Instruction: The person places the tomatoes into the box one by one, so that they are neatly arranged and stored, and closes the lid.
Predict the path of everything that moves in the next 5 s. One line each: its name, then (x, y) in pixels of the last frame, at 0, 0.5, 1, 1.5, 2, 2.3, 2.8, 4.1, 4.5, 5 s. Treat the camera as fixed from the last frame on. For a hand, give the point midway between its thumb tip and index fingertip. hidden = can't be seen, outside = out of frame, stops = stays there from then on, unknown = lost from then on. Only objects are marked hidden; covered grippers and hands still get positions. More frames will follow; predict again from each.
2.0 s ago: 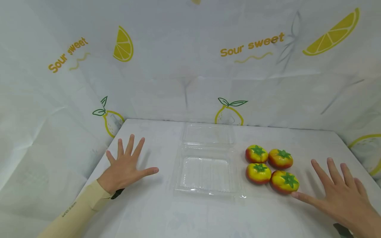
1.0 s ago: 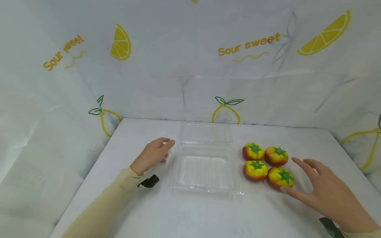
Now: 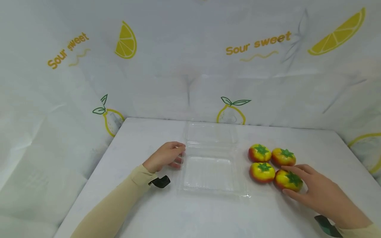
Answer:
yellow-red tomato: (288, 180) (290, 179) (294, 172) (259, 155) (213, 153) (200, 157) (195, 161) stops
right hand: (290, 182) (292, 182) (296, 174) (257, 158) (214, 155) (203, 159) (198, 164) (280, 147) (290, 150) (290, 154)

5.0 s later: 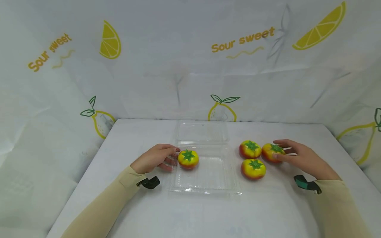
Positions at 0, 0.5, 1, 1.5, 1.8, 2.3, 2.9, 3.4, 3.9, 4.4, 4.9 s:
yellow-red tomato: (273, 153) (273, 152) (274, 152) (278, 149) (279, 147) (264, 143) (214, 156) (196, 168) (191, 172) (188, 176) (189, 177)
right hand: (279, 149) (279, 150) (280, 150) (283, 147) (285, 145) (267, 142) (217, 157) (198, 170) (191, 174) (189, 178) (189, 178)

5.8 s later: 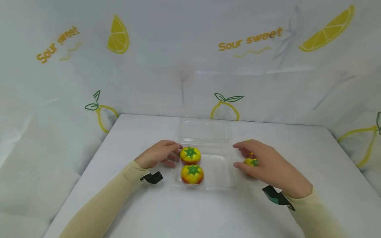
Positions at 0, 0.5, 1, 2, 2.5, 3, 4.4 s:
yellow-red tomato: (252, 163) (252, 163) (255, 167) (255, 167) (255, 168) (255, 168) (231, 152)
right hand: (239, 157) (263, 162) (260, 166) (259, 169) (259, 169) (259, 170) (235, 153)

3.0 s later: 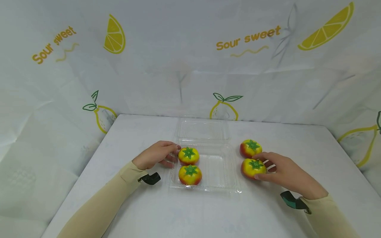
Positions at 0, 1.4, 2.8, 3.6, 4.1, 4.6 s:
yellow-red tomato: (254, 169) (229, 152) (208, 158) (212, 157) stops
right hand: (258, 170) (233, 154) (212, 160) (233, 150) (258, 141) (255, 146)

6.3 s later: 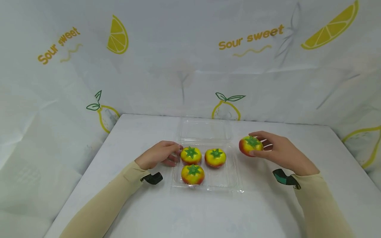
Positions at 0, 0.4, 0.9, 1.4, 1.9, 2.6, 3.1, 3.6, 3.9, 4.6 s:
yellow-red tomato: (251, 145) (242, 149) (228, 162) (217, 171) (214, 173) (213, 173) (213, 174) (215, 168) stops
left hand: (186, 150) (186, 150) (186, 150) (185, 150) (185, 149) (185, 149) (185, 149) (181, 139) (182, 135) (184, 135)
right hand: (254, 145) (244, 150) (232, 162) (222, 171) (219, 174) (218, 175) (219, 175) (232, 142) (238, 133) (235, 136)

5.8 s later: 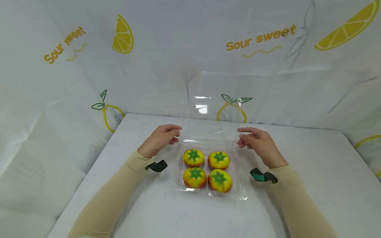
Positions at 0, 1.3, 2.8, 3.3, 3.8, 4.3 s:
clear plastic clamshell box: (208, 166) (210, 156) stops
left hand: (184, 131) (183, 126) (182, 162) stops
right hand: (245, 132) (250, 129) (247, 164) stops

